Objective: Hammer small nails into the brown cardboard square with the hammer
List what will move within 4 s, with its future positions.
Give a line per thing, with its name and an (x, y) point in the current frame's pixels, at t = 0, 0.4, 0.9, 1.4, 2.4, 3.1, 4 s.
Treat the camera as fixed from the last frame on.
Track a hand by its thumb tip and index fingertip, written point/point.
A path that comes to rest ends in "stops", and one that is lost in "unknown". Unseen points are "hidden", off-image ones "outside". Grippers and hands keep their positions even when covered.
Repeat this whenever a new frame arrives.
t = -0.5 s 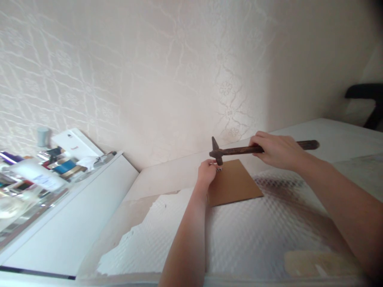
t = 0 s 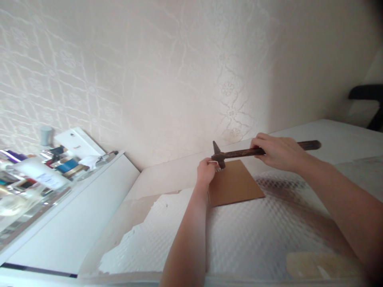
brown cardboard square: (233, 183) (233, 183) (234, 181) (235, 176) (233, 173) stops
left hand: (212, 166)/(216, 162) (206, 169)/(207, 163) (225, 184)/(211, 166) (227, 177)/(214, 163) (226, 173)/(212, 163) stops

